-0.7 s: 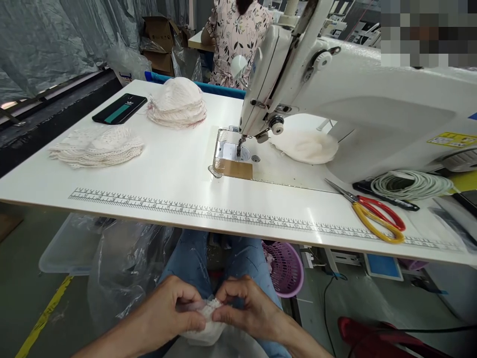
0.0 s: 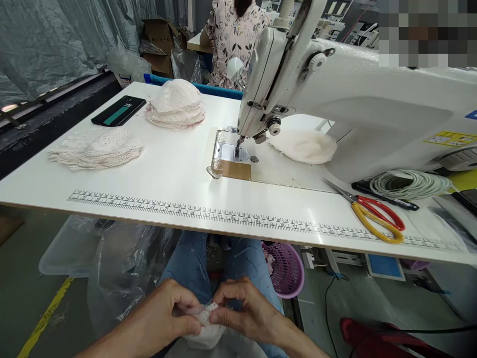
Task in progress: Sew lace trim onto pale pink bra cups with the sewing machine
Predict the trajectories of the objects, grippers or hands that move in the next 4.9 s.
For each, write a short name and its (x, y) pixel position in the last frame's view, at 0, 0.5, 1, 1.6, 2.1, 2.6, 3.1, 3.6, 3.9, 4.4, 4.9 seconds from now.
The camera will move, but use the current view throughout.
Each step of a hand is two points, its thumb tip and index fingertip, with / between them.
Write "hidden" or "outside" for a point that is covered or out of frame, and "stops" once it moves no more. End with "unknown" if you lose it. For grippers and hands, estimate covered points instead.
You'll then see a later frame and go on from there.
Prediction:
pale pink lace bra cup piece: (206, 325) (212, 321) (209, 333) (208, 331) (204, 338) (210, 334) (210, 331) (213, 325) stops
left hand: (197, 324)/(195, 334) (202, 329)/(191, 334) (205, 331)/(198, 346) (198, 337)/(197, 342) (191, 343)/(189, 345) (207, 334)/(189, 337) (207, 329)/(190, 332) (205, 338)/(196, 334) (195, 334)/(194, 332) (202, 336)/(195, 334) (208, 333)/(202, 339)
right hand: (207, 318)/(210, 314) (216, 311)/(222, 315) (221, 331)/(220, 322) (215, 335)/(215, 327) (211, 331)/(213, 335) (212, 333)/(212, 326) (216, 325)/(215, 324) (218, 314)/(222, 318) (221, 313)/(223, 316) (219, 316)/(221, 317) (219, 318)/(220, 318)

